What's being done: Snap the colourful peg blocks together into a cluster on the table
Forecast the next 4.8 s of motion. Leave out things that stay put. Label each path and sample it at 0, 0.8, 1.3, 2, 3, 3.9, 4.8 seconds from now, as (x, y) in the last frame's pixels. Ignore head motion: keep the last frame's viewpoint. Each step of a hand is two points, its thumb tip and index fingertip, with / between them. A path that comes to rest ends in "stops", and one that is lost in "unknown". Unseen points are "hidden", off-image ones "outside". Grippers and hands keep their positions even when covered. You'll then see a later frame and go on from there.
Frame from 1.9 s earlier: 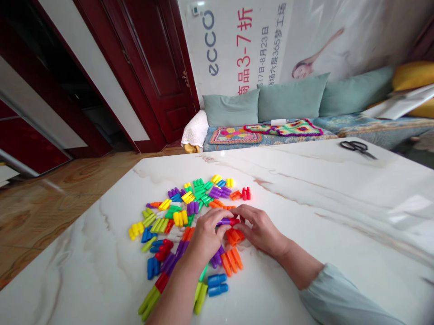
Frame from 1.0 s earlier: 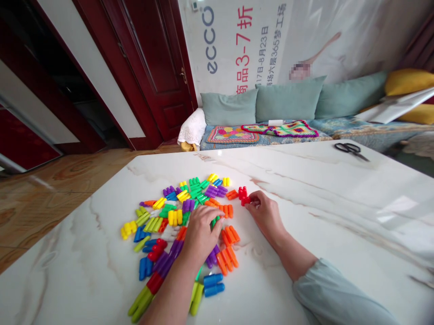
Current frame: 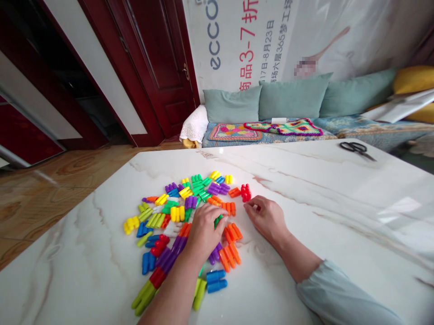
orange peg block: (233, 233) (233, 233) (233, 233) (231, 232) (254, 219) (262, 189) (258, 190)
left hand: (224, 216)/(229, 215) (173, 248)/(180, 239) (197, 313)/(201, 267) (197, 307)/(203, 264) stops
right hand: (247, 205)/(247, 209) (246, 225)/(249, 224) (251, 243)/(250, 232) (223, 231)/(238, 228) (252, 229)/(252, 214) (261, 194)/(261, 190) (256, 198)/(253, 189)

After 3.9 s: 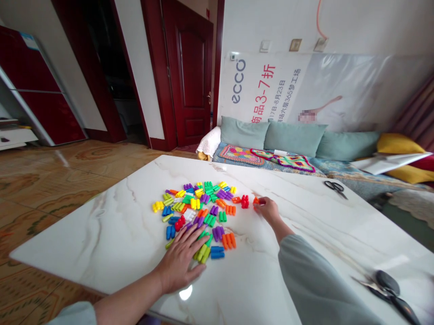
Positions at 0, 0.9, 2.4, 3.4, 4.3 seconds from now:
orange peg block: (258, 201) (255, 202) (248, 213) (256, 209) (254, 205)
right hand: (256, 205)/(257, 202) (252, 207)/(251, 200) (253, 213)/(250, 211) (262, 215)/(259, 204) (250, 208)/(258, 199)

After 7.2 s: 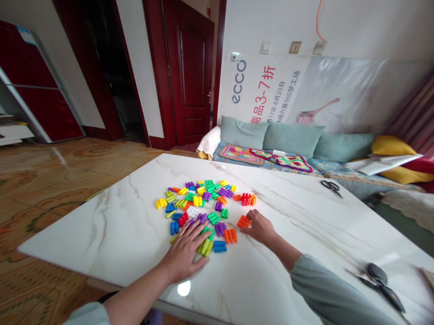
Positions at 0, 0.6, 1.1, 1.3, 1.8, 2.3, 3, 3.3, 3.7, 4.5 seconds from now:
orange peg block: (243, 222) (262, 205) (258, 201) (258, 201) (258, 201) (262, 203) (253, 205) stops
right hand: (243, 228)/(247, 219) (265, 207)/(264, 206) (263, 202)/(260, 199) (264, 205)/(262, 198) (260, 205)/(258, 197) (267, 206)/(263, 203) (258, 207)/(258, 202) (256, 207)/(257, 205) (259, 207)/(258, 201) (231, 209)/(219, 199)

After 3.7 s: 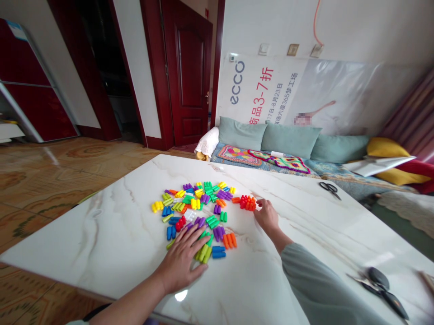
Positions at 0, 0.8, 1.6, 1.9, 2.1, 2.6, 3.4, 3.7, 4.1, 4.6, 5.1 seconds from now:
orange peg block: (221, 203) (221, 203) (242, 209) (257, 214) (254, 213) (251, 211) (250, 211) (250, 211) (253, 210) (256, 210) (259, 212)
right hand: (258, 210)/(257, 203) (230, 212)/(217, 201) (240, 210)/(239, 203) (257, 218)/(254, 210) (256, 217)/(252, 208) (250, 230)/(246, 227) (250, 224)/(250, 222) (256, 214)/(257, 209) (258, 210)/(254, 207) (260, 213)/(257, 207) (260, 213)/(259, 205)

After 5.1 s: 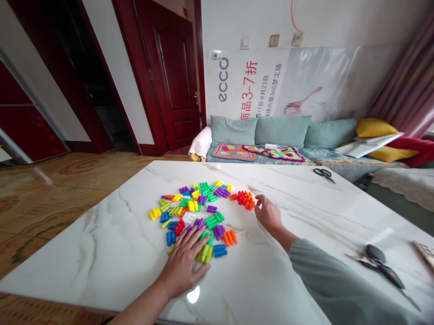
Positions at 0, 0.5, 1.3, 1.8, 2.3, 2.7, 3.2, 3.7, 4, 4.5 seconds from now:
orange peg block: (231, 237) (230, 237) (234, 224) (222, 233) (236, 217) (254, 200) (248, 202) (255, 206) (251, 206) (248, 205)
right hand: (258, 206)/(256, 199) (231, 246)/(225, 235) (234, 219)/(234, 222) (223, 228)/(223, 229) (234, 213)/(237, 215) (258, 199)/(257, 198) (252, 201)/(251, 202) (257, 203)/(255, 203) (256, 205)/(254, 202) (253, 211)/(252, 212)

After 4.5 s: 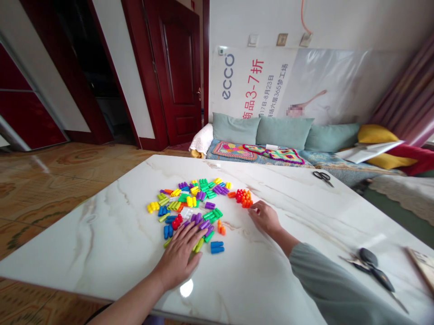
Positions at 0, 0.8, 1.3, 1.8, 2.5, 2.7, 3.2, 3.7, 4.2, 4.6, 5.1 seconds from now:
orange peg block: (221, 227) (218, 230) (237, 220) (235, 227) (242, 224) (243, 220) (250, 226) (251, 209) (246, 207) stops
right hand: (251, 209)/(249, 210) (224, 230)/(219, 225) (243, 220)/(242, 224) (239, 229)/(236, 226) (245, 228)/(238, 223) (241, 226)/(244, 221) (255, 231)/(247, 224) (251, 210)/(255, 210) (248, 210)/(253, 214) (247, 211)/(246, 213) (245, 211)/(243, 214)

